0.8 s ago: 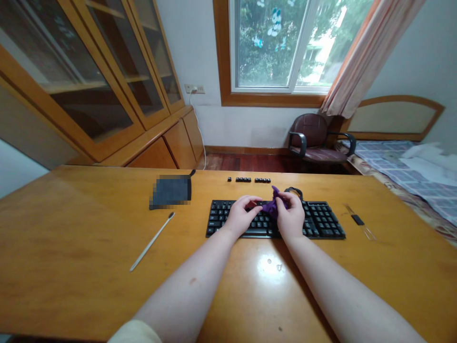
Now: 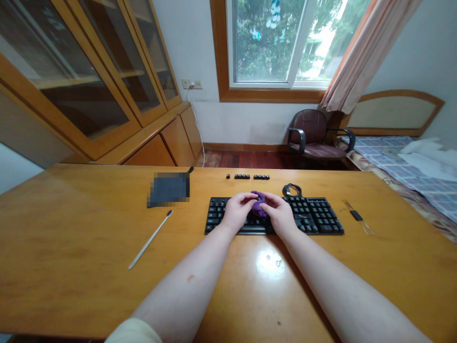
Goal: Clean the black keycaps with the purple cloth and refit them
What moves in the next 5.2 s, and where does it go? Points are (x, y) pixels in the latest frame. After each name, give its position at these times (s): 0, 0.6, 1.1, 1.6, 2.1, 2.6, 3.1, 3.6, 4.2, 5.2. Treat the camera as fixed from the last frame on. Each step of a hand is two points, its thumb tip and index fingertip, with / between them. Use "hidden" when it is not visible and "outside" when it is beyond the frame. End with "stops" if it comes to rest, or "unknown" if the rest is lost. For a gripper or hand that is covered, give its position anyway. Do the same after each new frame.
purple cloth: (259, 205) (259, 207) (261, 207) (261, 206) (261, 206) (262, 206) (265, 205) (262, 207) (265, 206) (296, 198)
black keycap: (256, 197) (256, 199) (257, 197) (255, 197) (257, 200) (258, 199) (255, 197) (257, 201) (259, 200) (277, 193)
right hand: (260, 205)/(259, 195) (261, 205)/(259, 199) (265, 202)/(262, 198) (264, 201)/(261, 197) (263, 203)/(261, 201) (265, 203)/(262, 200) (269, 204)/(268, 202) (261, 205)/(259, 201) (268, 199)/(270, 199) (280, 195)/(278, 191)

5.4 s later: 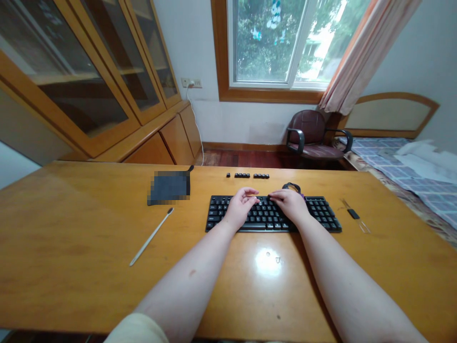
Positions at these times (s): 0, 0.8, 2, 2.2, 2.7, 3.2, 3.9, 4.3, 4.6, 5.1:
purple cloth: (301, 195) (304, 202) hidden hidden (263, 197) (257, 195) (259, 195) (260, 197) (261, 197) (264, 199)
black keycap: (268, 176) (268, 176) (260, 184) (257, 193) (253, 195) (250, 190) (254, 193) stops
right hand: (272, 198)/(268, 196) (266, 200)/(268, 202) (260, 186)/(261, 183) (256, 198)/(256, 194) (268, 198)/(262, 191) (255, 200)/(261, 187) (261, 192)/(262, 187) (262, 191)/(259, 190) (264, 188)/(265, 189) (275, 183)/(271, 190)

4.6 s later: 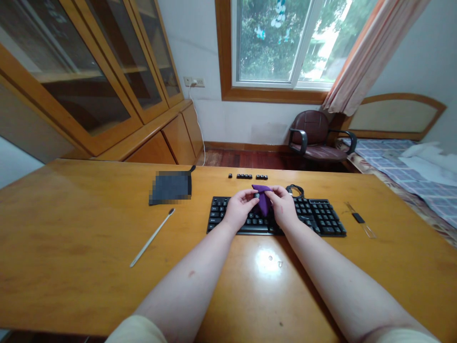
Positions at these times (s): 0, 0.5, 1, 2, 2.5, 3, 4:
right hand: (267, 190)/(268, 191) (279, 185)/(274, 192) (259, 199)/(255, 194) (263, 193)/(260, 193) (261, 195)/(258, 193) (262, 195)/(259, 196) unknown

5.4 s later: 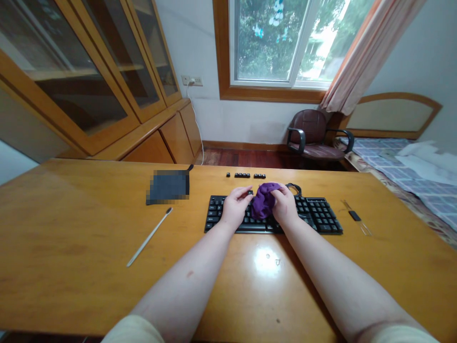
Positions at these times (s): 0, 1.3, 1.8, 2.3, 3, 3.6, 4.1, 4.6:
black keycap: (251, 192) (265, 195) (263, 198) (264, 196) (262, 198) (262, 200) hidden hidden
right hand: (268, 190)/(267, 187) (267, 196)/(264, 193) (264, 199)/(263, 197) (265, 196)/(264, 196) (264, 199)/(263, 198) (261, 198)/(264, 202) (269, 175)/(269, 171) (266, 178)/(267, 176)

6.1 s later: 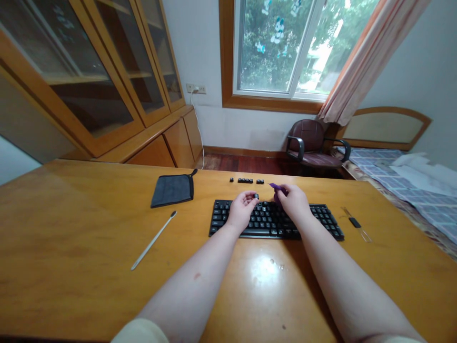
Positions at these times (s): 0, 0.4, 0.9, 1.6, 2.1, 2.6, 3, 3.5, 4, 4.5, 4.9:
purple cloth: (277, 192) (261, 203) (258, 204) (256, 207) (255, 208) (261, 204) stops
right hand: (277, 192)/(276, 192) (267, 195)/(259, 193) (262, 197)/(262, 193) (259, 202)/(257, 197) (259, 201)/(258, 197) (263, 197)/(262, 196) stops

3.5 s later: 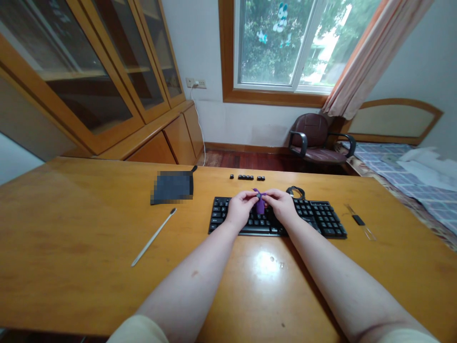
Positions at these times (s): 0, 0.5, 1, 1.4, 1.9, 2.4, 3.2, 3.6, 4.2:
right hand: (262, 197)/(262, 196) (262, 196)/(263, 197) (262, 196)/(262, 193) (261, 195)/(262, 196) (267, 192)/(270, 194) (257, 201)/(254, 195) (263, 199)/(260, 198) (260, 200)/(259, 203) (272, 177)/(269, 174)

